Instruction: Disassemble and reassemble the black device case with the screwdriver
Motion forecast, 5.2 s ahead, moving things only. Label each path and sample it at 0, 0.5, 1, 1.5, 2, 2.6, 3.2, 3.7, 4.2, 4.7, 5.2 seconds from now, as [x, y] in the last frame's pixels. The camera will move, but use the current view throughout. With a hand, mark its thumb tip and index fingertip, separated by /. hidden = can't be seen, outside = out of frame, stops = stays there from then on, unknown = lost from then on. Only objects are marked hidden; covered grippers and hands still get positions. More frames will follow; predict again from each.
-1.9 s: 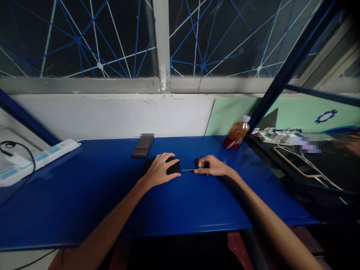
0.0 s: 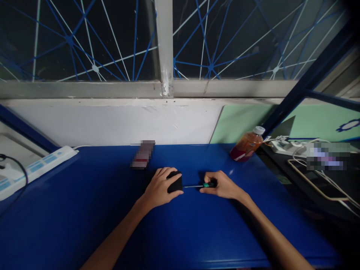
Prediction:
green and black screwdriver: [205, 185] [204, 186] [201, 180] [203, 186] [201, 185] [202, 186] [202, 185] [201, 180] [201, 180] [203, 180] [214, 170]
black case panel with green circuit board: [168, 182] [164, 183] [164, 177] [164, 184] [164, 182] [163, 182] [163, 182] [164, 177] stops
left hand: [182, 191]/[183, 175] [179, 191]/[180, 176] [180, 192]/[181, 177] [180, 194]/[181, 178] [178, 191]/[179, 176] [178, 191]/[179, 176] [179, 191]/[180, 177] [179, 186]/[180, 172] [180, 186]/[182, 176] [182, 181]/[183, 181] [187, 174]/[189, 175]
right hand: [201, 191]/[209, 186] [200, 187]/[207, 187] [202, 182]/[206, 188] [202, 191]/[206, 186] [200, 188]/[203, 187] [198, 190]/[203, 187] [199, 191]/[204, 183] [199, 187]/[204, 181] [199, 185]/[204, 180] [200, 184]/[206, 178] [210, 173]/[216, 172]

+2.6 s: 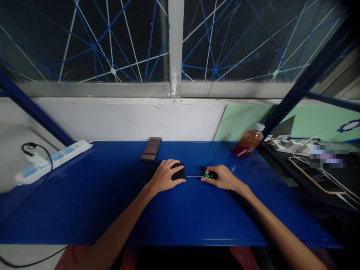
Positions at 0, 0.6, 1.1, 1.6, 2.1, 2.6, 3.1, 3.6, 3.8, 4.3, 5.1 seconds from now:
green and black screwdriver: [206, 176] [206, 176] [205, 172] [205, 172] [207, 171] [217, 163] stops
left hand: [185, 180]/[185, 167] [185, 180]/[186, 168] [185, 176]/[186, 164] [186, 176]/[188, 167] [188, 171]/[189, 172] [192, 166]/[194, 167] [202, 178]/[195, 167] [206, 179]/[197, 165] [208, 178]/[199, 164] [210, 178]/[201, 163] [215, 175]/[205, 159]
right hand: [203, 179]/[207, 177] [203, 181]/[208, 175] [203, 178]/[208, 173] [204, 175]/[208, 172] [205, 175]/[209, 171] [213, 166]/[219, 165] [215, 165]/[219, 164] [215, 165]/[220, 164] [215, 165]/[220, 165] [216, 165]/[220, 165] [218, 163]/[219, 161]

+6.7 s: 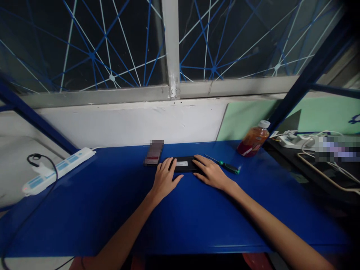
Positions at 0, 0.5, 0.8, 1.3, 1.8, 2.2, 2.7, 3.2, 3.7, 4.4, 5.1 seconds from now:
black case panel with green circuit board: [183, 164] [184, 164] [183, 166] [184, 168] [185, 171] [186, 178] [186, 179] [182, 171] [183, 169] [186, 183] [185, 180]
left hand: [181, 174]/[178, 161] [184, 176]/[179, 162] [184, 177]/[178, 164] [184, 179]/[178, 165] [186, 180]/[179, 165] [189, 192]/[178, 171] [182, 193]/[179, 173] [173, 174]/[172, 167] [169, 170]/[170, 164] [170, 174]/[172, 176] [169, 170]/[171, 172]
right hand: [196, 173]/[193, 161] [195, 177]/[191, 162] [195, 179]/[192, 164] [195, 180]/[193, 164] [194, 181]/[193, 164] [196, 191]/[195, 170] [196, 192]/[195, 173] [197, 171]/[196, 168] [198, 172]/[198, 165] [198, 174]/[198, 173] [197, 171]/[197, 172]

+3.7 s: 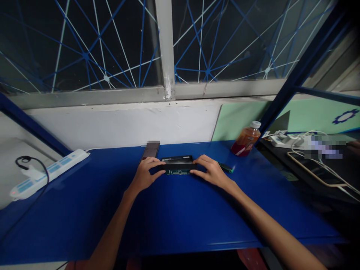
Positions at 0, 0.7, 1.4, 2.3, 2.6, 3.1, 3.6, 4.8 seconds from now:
green and black screwdriver: [222, 166] [222, 166] [222, 166] [215, 162] [216, 156] [204, 146] [199, 151] [191, 154]
black case panel with green circuit board: [178, 170] [181, 183] [181, 180] stops
left hand: [164, 170]/[165, 164] [166, 174]/[168, 176] [164, 171]/[166, 173] [165, 170]/[167, 174] [166, 170]/[166, 174] [165, 170]/[167, 173] [166, 170]/[166, 173] [183, 169]/[187, 166]
right hand: [193, 172]/[193, 165] [193, 173]/[192, 173] [192, 171]/[192, 172] [216, 163]/[220, 161] [215, 159]/[219, 161] [205, 148]/[212, 145] [198, 150]/[204, 152] [191, 157]/[192, 149]

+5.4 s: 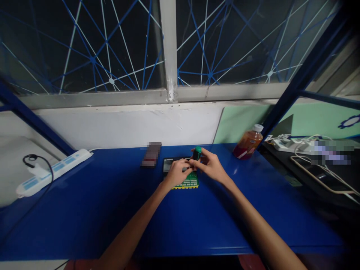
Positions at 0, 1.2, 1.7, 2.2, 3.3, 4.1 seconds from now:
right hand: [191, 162]/[191, 154] [192, 163]/[192, 157] [191, 163]/[192, 161] [192, 163]/[195, 164] stops

